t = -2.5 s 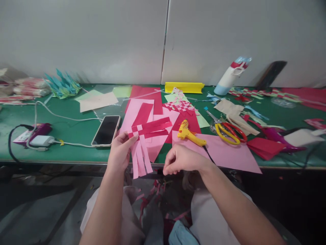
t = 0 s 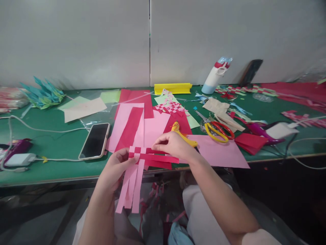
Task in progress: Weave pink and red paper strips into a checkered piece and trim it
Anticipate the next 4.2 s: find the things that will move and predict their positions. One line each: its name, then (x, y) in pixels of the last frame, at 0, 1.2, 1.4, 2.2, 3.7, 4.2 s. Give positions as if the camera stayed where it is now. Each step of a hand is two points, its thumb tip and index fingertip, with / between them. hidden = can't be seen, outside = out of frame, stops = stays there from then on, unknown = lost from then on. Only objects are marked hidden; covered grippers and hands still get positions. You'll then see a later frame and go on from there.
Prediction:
pink and red woven paper piece: (141, 156) (125, 157) (125, 156) (126, 156) (127, 156) (126, 152)
left hand: (141, 156)/(139, 153) (127, 159)/(124, 153) (126, 159)/(123, 153) (127, 159)/(124, 153) (128, 158)/(128, 152) (126, 153)/(126, 148)
right hand: (152, 148)/(154, 149) (167, 151)/(163, 145) (166, 157)/(160, 149) (166, 137)/(169, 142) (165, 151)/(167, 152) (152, 188)/(143, 184)

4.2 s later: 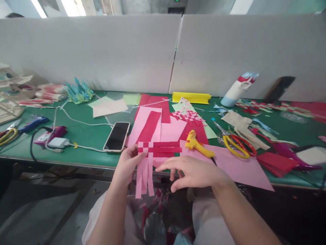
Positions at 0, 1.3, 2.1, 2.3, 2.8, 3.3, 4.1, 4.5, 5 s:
pink and red woven paper piece: (148, 150) (161, 154) (164, 152) (166, 150) (170, 148) (172, 147) (180, 137) (188, 132) (174, 148)
left hand: (149, 150)/(147, 146) (161, 162)/(157, 155) (155, 156)/(152, 157) (154, 153)/(151, 155) (132, 143)/(129, 144) (144, 162)/(137, 172) (171, 169)/(167, 170) (170, 207)/(176, 207) (144, 157)/(146, 152)
right hand: (170, 187)/(162, 182) (165, 144)/(166, 149) (168, 143)/(170, 148) (170, 143)/(171, 147) (172, 142)/(174, 146) (173, 142)/(176, 145) (183, 131)/(184, 135) (192, 128)/(192, 131) (175, 141)/(177, 144)

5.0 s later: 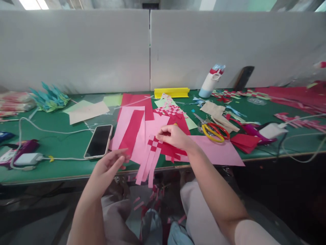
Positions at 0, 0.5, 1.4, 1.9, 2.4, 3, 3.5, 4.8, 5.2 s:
pink and red woven paper piece: (155, 144) (135, 144) (144, 151) (141, 150) (143, 149) (143, 149) (141, 145) (140, 171) (151, 155)
left hand: (126, 159)/(129, 153) (132, 152)/(130, 151) unknown
right hand: (156, 137)/(159, 140) (147, 134)/(147, 139) (148, 144)/(154, 149) (145, 150)/(152, 154) (143, 157)/(147, 156) (143, 159)/(149, 156) (148, 149)/(153, 150) (157, 159)/(161, 160) (197, 133)/(200, 134)

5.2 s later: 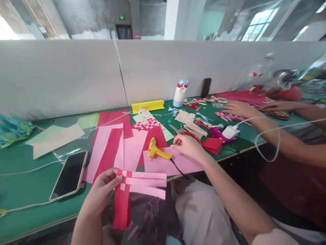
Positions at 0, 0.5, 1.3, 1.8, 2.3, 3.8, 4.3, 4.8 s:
pink and red woven paper piece: (126, 182) (150, 161) (121, 153) (108, 156) (123, 152) (86, 161) (90, 162) (92, 162)
scissors with yellow and red handles: (182, 135) (181, 136) (171, 136) (141, 138) (143, 136) (139, 164) (137, 166) (135, 168)
left hand: (124, 176)/(122, 177) (151, 157)/(147, 158) (119, 151)/(117, 152) (108, 163)/(114, 164) (114, 166)/(121, 167) (88, 155)/(88, 156) (92, 156)/(91, 160) (95, 158)/(92, 160)
right hand: (171, 146)/(174, 146) (187, 140)/(188, 134) (169, 145)/(167, 133) (133, 152)/(135, 141) (128, 148)/(137, 144) (134, 167)/(128, 167) unknown

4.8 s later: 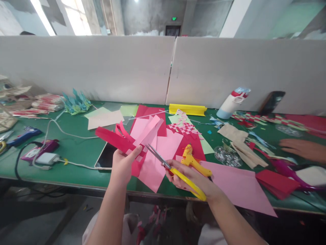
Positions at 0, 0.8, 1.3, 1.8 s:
left hand: (141, 146)/(137, 147) (141, 148)/(137, 145) (144, 146)/(141, 141) (146, 146)/(142, 145)
right hand: (182, 175)/(179, 166) (177, 175)/(166, 173) (174, 170)/(167, 171) (175, 172)/(172, 165)

